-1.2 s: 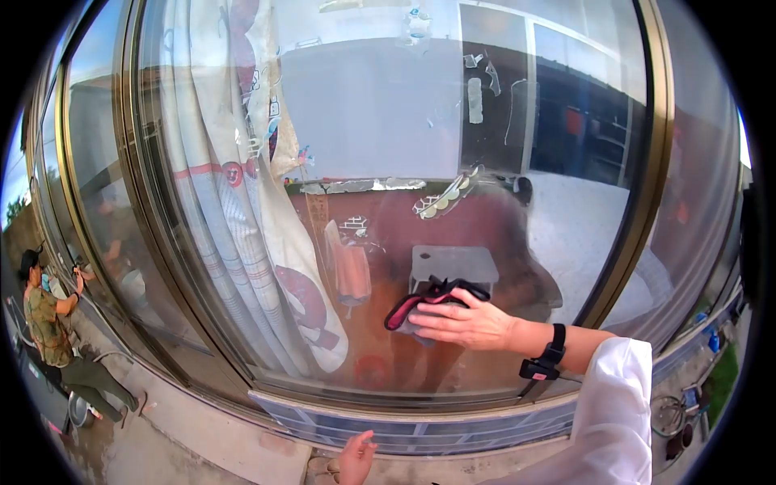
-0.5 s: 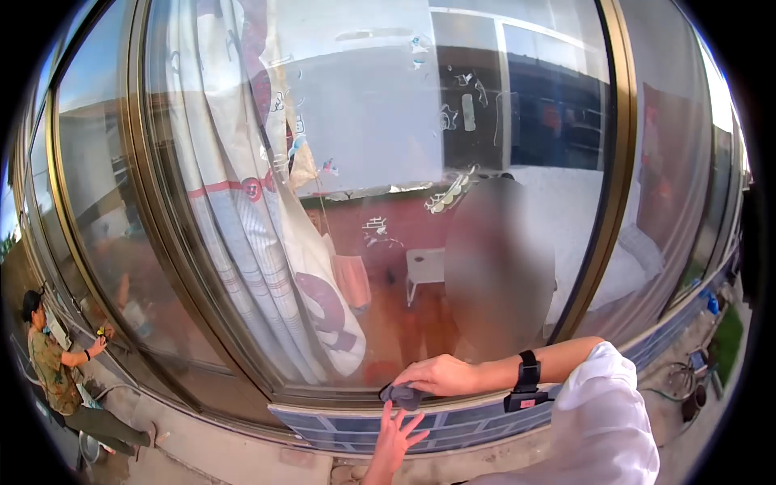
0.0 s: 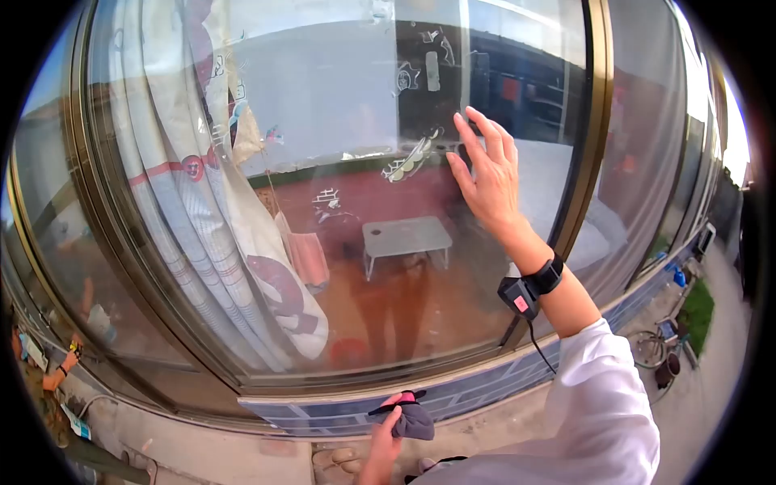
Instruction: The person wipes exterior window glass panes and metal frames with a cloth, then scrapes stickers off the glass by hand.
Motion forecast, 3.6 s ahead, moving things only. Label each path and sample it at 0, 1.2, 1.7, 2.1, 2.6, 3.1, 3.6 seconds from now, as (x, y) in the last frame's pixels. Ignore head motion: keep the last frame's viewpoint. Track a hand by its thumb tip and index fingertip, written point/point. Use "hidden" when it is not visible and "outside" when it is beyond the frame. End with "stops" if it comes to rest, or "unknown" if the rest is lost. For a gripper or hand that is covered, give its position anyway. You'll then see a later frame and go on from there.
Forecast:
gray and pink cleaning cloth: (409, 416) (397, 427) (388, 432) (388, 436) (374, 451) stops
left hand: (397, 408)/(398, 395) (385, 420)/(386, 407) (378, 424)/(377, 412) (376, 430)/(376, 418) (361, 446)/(360, 434) stops
right hand: (458, 157)/(458, 125) (448, 162)/(442, 133) (334, 232)/(330, 209) (329, 222)/(326, 210) (327, 224)/(323, 212) (331, 233)/(332, 223) (326, 225)/(332, 224)

